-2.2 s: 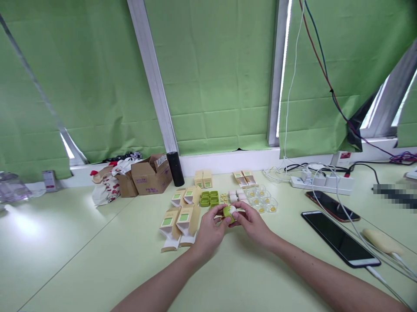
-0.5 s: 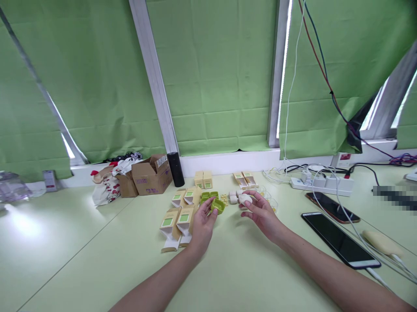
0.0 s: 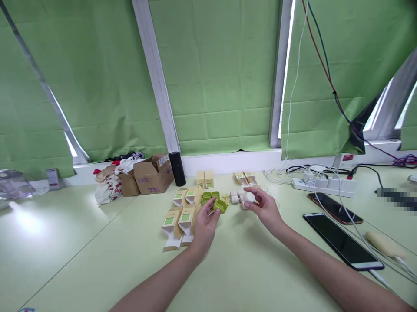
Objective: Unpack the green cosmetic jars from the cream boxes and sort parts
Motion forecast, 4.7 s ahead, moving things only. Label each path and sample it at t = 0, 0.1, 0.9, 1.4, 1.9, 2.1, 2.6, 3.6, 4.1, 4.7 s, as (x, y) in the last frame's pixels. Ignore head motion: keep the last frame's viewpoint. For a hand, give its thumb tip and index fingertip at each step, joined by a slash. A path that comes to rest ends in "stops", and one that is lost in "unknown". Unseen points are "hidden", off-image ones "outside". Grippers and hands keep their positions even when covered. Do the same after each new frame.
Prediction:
green square jar shell: (220, 205) (219, 206) (219, 205) (219, 206) (219, 206) (219, 206) (223, 208) (231, 209) (232, 210) (233, 212)
white inner jar pot: (248, 198) (247, 196) (236, 204) (236, 204) (236, 205) (235, 206) (235, 207) hidden hidden hidden
small gold key-shaped ornament: hidden hidden hidden hidden hidden hidden hidden (235, 210) (230, 209) (225, 212)
left hand: (221, 208)/(217, 198) (221, 207)/(217, 198) (221, 208)/(217, 198) (221, 208)/(217, 198) (221, 208)/(217, 199) (222, 209)/(217, 199) (225, 216)/(217, 204) (228, 213)/(224, 211) stops
right hand: (243, 203)/(246, 193) (244, 202)/(247, 192) (240, 207)/(235, 204) (241, 208)/(235, 205) (241, 208)/(236, 201) (243, 207)/(237, 199) (232, 218)/(228, 204) (232, 218)/(232, 204) stops

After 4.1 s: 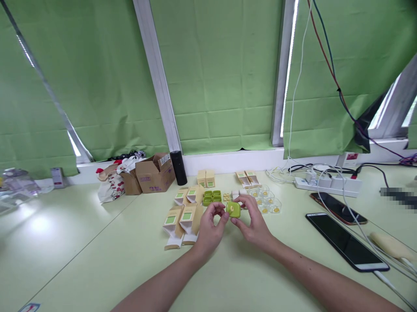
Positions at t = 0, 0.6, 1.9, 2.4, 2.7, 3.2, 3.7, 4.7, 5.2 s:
green square jar shell: (233, 210) (235, 212) (234, 217) (234, 217) (233, 217) (235, 211) (231, 212) (231, 215) (232, 218)
small gold key-shaped ornament: (231, 208) (227, 211) (226, 216) (226, 216) (226, 217) (228, 212) hidden hidden hidden
left hand: (228, 212)/(225, 209) (229, 215)/(227, 209) (226, 217)/(227, 217) (228, 217)/(227, 218) (228, 218)/(228, 219) (230, 217)/(228, 211) (231, 218)/(227, 205) (231, 222)/(233, 208) (232, 224)/(236, 210)
right hand: (234, 219)/(234, 204) (234, 221)/(233, 205) (232, 225)/(230, 210) (232, 225)/(230, 211) (233, 225)/(229, 211) (232, 219)/(230, 203) (234, 219)/(230, 204) (239, 218)/(228, 214) (240, 215)/(233, 218)

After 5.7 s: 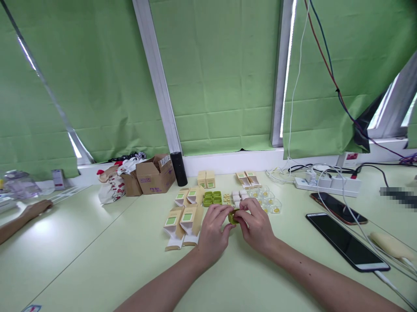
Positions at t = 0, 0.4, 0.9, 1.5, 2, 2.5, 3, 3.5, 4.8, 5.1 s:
green square jar shell: (233, 217) (233, 216) (233, 214) (233, 214) (232, 214) (229, 212) (215, 200) (212, 199) (215, 200) (217, 202)
left hand: (232, 223)/(235, 208) (231, 221)/(234, 207) (230, 221)/(233, 207) (229, 220)/(232, 207) (229, 220)/(232, 206) (226, 217)/(228, 205) (215, 206)/(211, 195) (212, 204)/(208, 196) (212, 202)/(215, 206) (212, 204)/(217, 207)
right hand: (241, 214)/(235, 219) (241, 214)/(236, 219) (241, 214)/(235, 219) (240, 214)/(235, 220) (240, 215)/(235, 220) (239, 216)/(234, 221) (239, 209)/(234, 214) (228, 203)/(225, 207) (230, 231)/(228, 230) (231, 232)/(228, 232)

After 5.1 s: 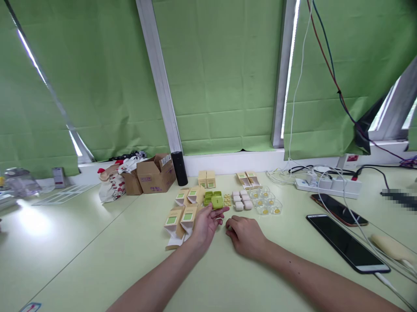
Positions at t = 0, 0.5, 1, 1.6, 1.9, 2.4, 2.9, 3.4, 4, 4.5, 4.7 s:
left hand: (213, 204)/(218, 207) (214, 198)/(213, 203) (204, 207)/(207, 214) (205, 212)/(207, 218) (206, 213)/(207, 218) (206, 212)/(207, 218) (194, 213)/(203, 208) (191, 214)/(196, 214) (198, 198)/(200, 203) (203, 183)/(206, 177) (206, 184)/(207, 175)

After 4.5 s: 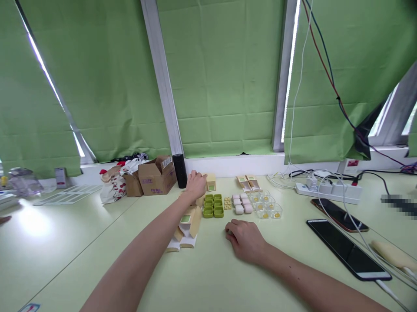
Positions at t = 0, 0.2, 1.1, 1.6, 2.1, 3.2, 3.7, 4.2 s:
cream box with green label: (211, 185) (211, 185) (216, 185) (232, 187) (233, 222) stops
left hand: (204, 186)/(206, 180) (207, 187)/(208, 178) (214, 185)/(215, 178) (225, 187)/(228, 181) (226, 224)/(230, 219) (221, 220)/(221, 210) (221, 218)/(221, 210) (225, 225)/(223, 211)
right hand: (232, 236)/(229, 236) (231, 236)/(229, 236) (232, 235)/(230, 235) (238, 228)/(237, 231) (245, 231)/(246, 233) (247, 229)/(244, 233) (247, 224)/(241, 223) (248, 223)/(240, 220)

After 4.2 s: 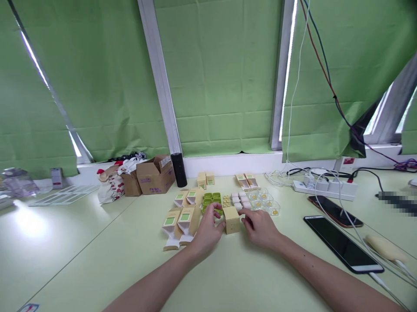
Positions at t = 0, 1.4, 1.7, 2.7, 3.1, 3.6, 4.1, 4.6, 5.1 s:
cream box with green label: (231, 219) (232, 214) (232, 213) (231, 214) (231, 214) (232, 213) (232, 212) (228, 211) (227, 211)
left hand: (224, 223)/(222, 209) (228, 223)/(229, 214) (226, 222)/(232, 216) (226, 222)/(232, 212) (224, 223)/(230, 209) (223, 223)/(231, 211) (223, 224)/(228, 202) (223, 222)/(225, 201) (222, 222)/(224, 201)
right hand: (247, 221)/(239, 217) (238, 223)/(240, 209) (238, 223)/(239, 210) (239, 222)/(240, 211) (243, 217)/(242, 209) (251, 206)/(248, 198) (253, 216)/(238, 211) (246, 216)/(237, 215) (242, 222)/(239, 220)

